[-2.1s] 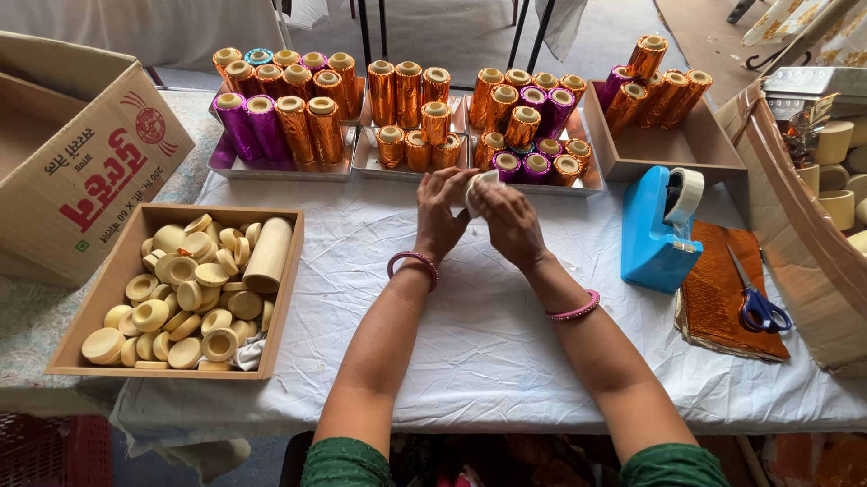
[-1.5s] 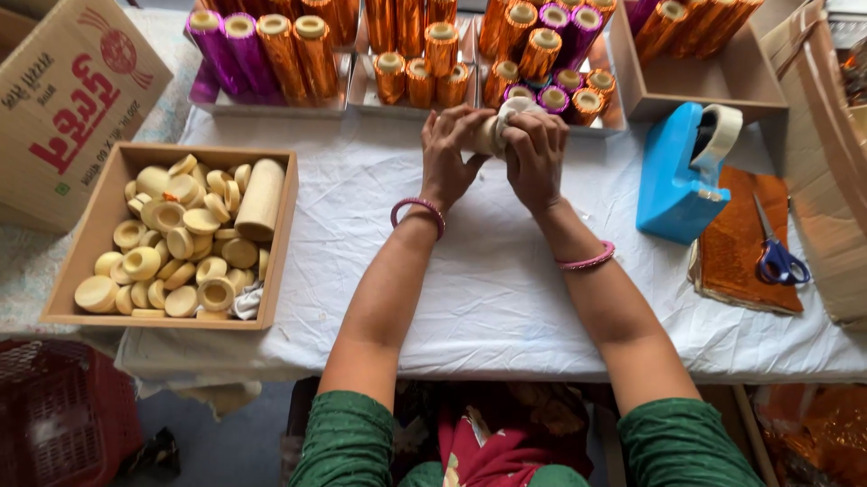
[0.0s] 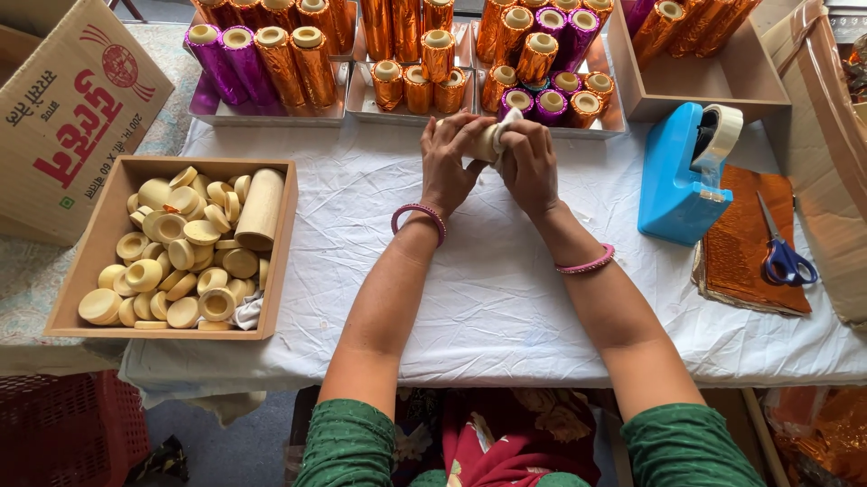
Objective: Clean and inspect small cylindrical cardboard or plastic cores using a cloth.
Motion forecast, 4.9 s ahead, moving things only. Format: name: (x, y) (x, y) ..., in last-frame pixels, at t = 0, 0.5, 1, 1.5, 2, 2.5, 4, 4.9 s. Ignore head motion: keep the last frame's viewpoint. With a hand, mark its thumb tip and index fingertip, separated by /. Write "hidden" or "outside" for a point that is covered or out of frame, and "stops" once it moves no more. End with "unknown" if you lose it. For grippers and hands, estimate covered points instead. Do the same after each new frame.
left hand: (493, 160)/(492, 120) (493, 159)/(490, 118) (493, 162)/(492, 118) (494, 160)/(494, 120) (495, 159)/(497, 119) (499, 160)/(496, 115) (477, 125)/(489, 124) (467, 123)/(472, 117)
right hand: (498, 142)/(504, 140) (499, 141)/(503, 139) (497, 143)/(503, 139) (502, 140)/(508, 136) (502, 139)/(509, 134) (498, 146)/(503, 144) (502, 148)/(495, 125) (522, 132)/(514, 113)

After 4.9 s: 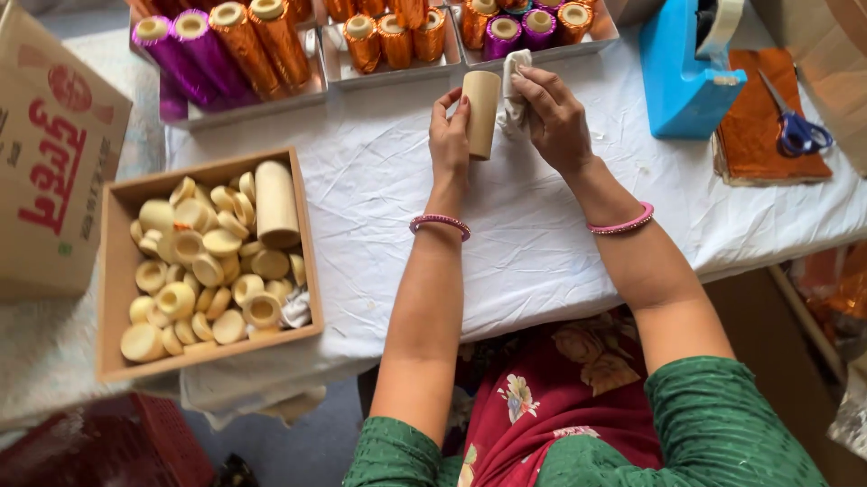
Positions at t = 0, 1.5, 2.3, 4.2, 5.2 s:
beige cylindrical core: (478, 115) (459, 112) (452, 108) (463, 167) (477, 121)
white wiping cloth: (513, 89) (461, 49) (450, 70) (514, 157) (515, 126)
left hand: (462, 98)/(462, 89) (435, 89)/(462, 78) (425, 81)/(462, 65) (401, 432)/(350, 427) (508, 153)/(480, 123)
right hand: (525, 95)/(516, 77) (496, 118)/(483, 91) (492, 121)/(471, 111) (651, 329)/(643, 309) (519, 138)/(515, 110)

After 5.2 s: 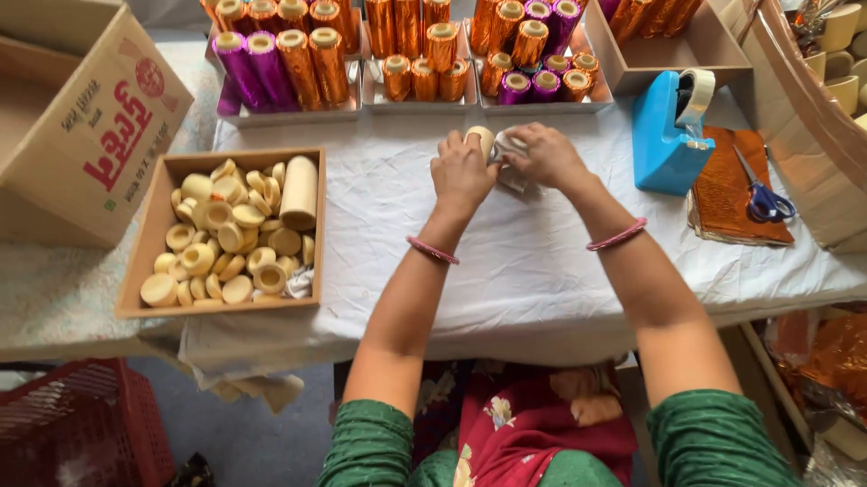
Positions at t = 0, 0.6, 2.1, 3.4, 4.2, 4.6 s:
beige cylindrical core: (477, 146) (425, 123) (440, 141) (448, 144) (454, 138) (448, 149)
white wiping cloth: (512, 162) (398, 145) (456, 100) (461, 99) (474, 81) (449, 103)
left hand: (496, 167)/(475, 139) (410, 131)/(428, 120) (429, 114)/(445, 118) (434, 115)/(451, 105) (444, 113)/(456, 108) (437, 113)/(451, 108)
right hand: (507, 157)/(506, 134) (423, 167)/(423, 130) (448, 139)/(452, 97) (450, 147)/(456, 103) (466, 120)/(477, 71) (442, 151)/(443, 97)

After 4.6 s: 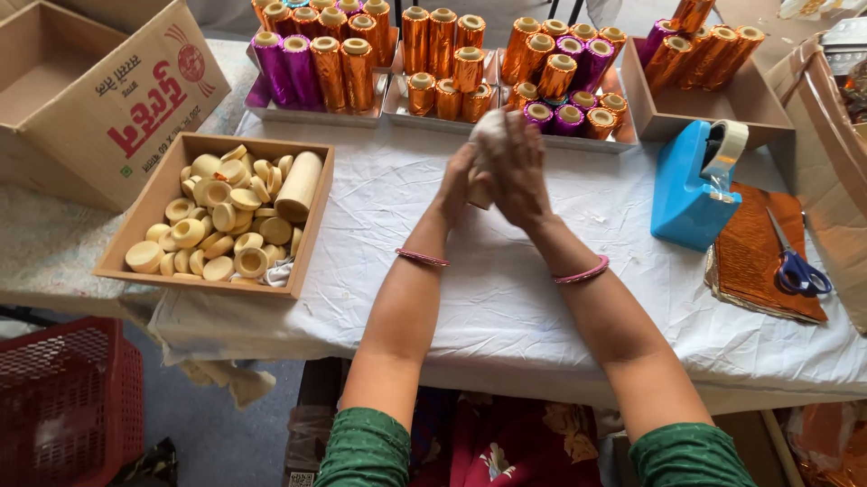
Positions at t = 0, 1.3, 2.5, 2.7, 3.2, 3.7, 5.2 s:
beige cylindrical core: (482, 181) hidden (472, 165) (490, 168) (499, 175) (459, 138) (493, 148)
white wiping cloth: (490, 137) (491, 145) (486, 129) (516, 125) (521, 129) (468, 176) (513, 120)
left hand: (475, 144)/(490, 142) (498, 163)/(484, 128) (456, 135)/(480, 133) (476, 141)/(488, 132) (497, 147)/(502, 135) (438, 132)/(461, 129) (511, 165)/(494, 123)
right hand: (473, 183)/(482, 130) (496, 158)/(497, 132) (479, 172)/(477, 140) (506, 151)/(525, 110) (512, 146)/(528, 108) (478, 175)/(472, 140) (513, 143)/(507, 123)

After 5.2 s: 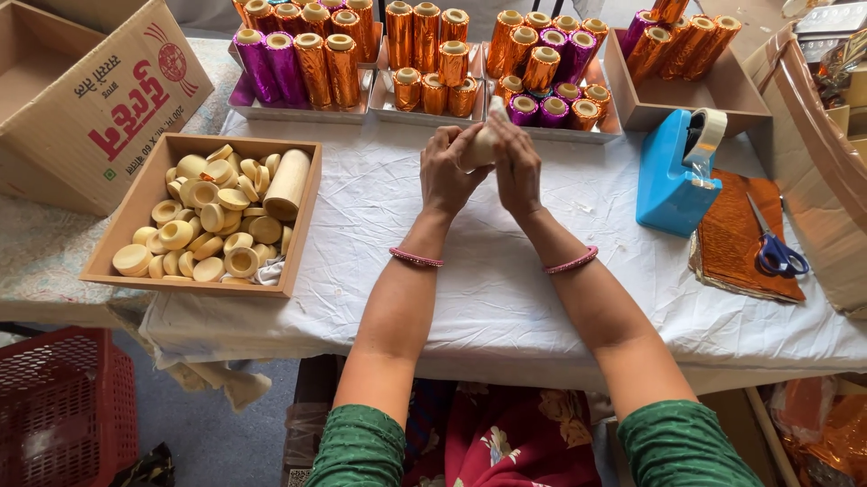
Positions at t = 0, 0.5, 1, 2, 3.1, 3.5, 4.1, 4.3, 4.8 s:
beige cylindrical core: (477, 147) (494, 153) (492, 181) (440, 134) (481, 180) (438, 150) (480, 176) (495, 185) (476, 178)
white wiping cloth: (496, 119) (508, 175) (511, 136) (444, 148) (498, 150) (461, 181) (484, 162) (524, 137) (476, 125)
left hand: (496, 164)/(477, 123) (496, 152)/(481, 123) (490, 144)/(499, 129) (421, 133)/(448, 130) (490, 157)/(492, 147) (438, 132)/(426, 118) (483, 147)/(495, 144) (510, 169)/(510, 158) (464, 136)/(484, 134)
right hand: (496, 143)/(490, 122) (518, 138)/(491, 132) (502, 146)/(509, 110) (441, 176)/(446, 137) (513, 137)/(501, 123) (462, 168)/(463, 142) (482, 153)/(484, 125) (522, 133)/(523, 112) (469, 152)/(465, 141)

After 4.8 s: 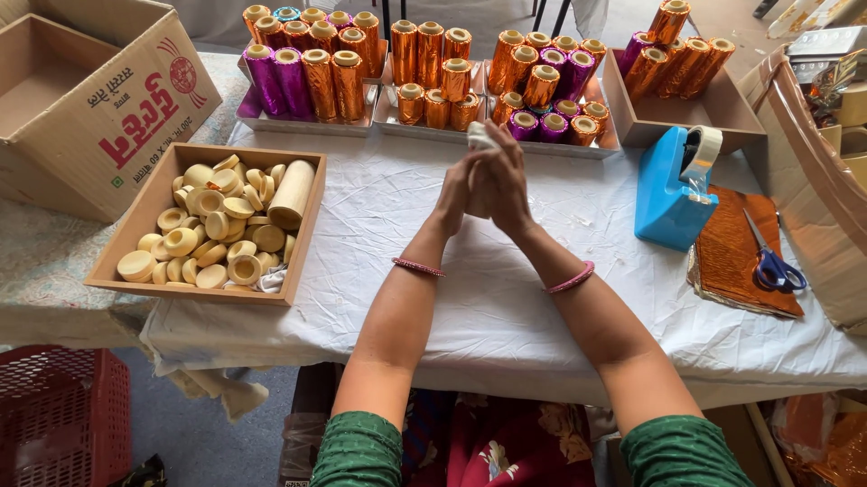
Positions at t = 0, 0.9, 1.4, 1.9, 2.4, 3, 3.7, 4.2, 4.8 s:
beige cylindrical core: (480, 189) (497, 181) hidden hidden hidden (459, 173) (430, 154) (460, 161) (464, 165)
white wiping cloth: (481, 138) (498, 157) (481, 143) (445, 151) (471, 140) (468, 144) (445, 176) (474, 166) (469, 169)
left hand: (469, 149)/(488, 147) (502, 194)/(497, 160) (468, 150)/(478, 141) (425, 143)/(452, 136) (429, 142)/(460, 133) (420, 140)/(464, 135) (411, 147)/(431, 137) (441, 145)/(452, 134) (447, 150)/(458, 141)
right hand: (474, 164)/(470, 154) (511, 146)/(495, 148) (470, 168)/(480, 133) (449, 189)/(439, 163) (454, 183)/(457, 152) (470, 173)/(473, 140) (453, 188)/(450, 158) (474, 175)/(477, 144) (464, 179)/(472, 144)

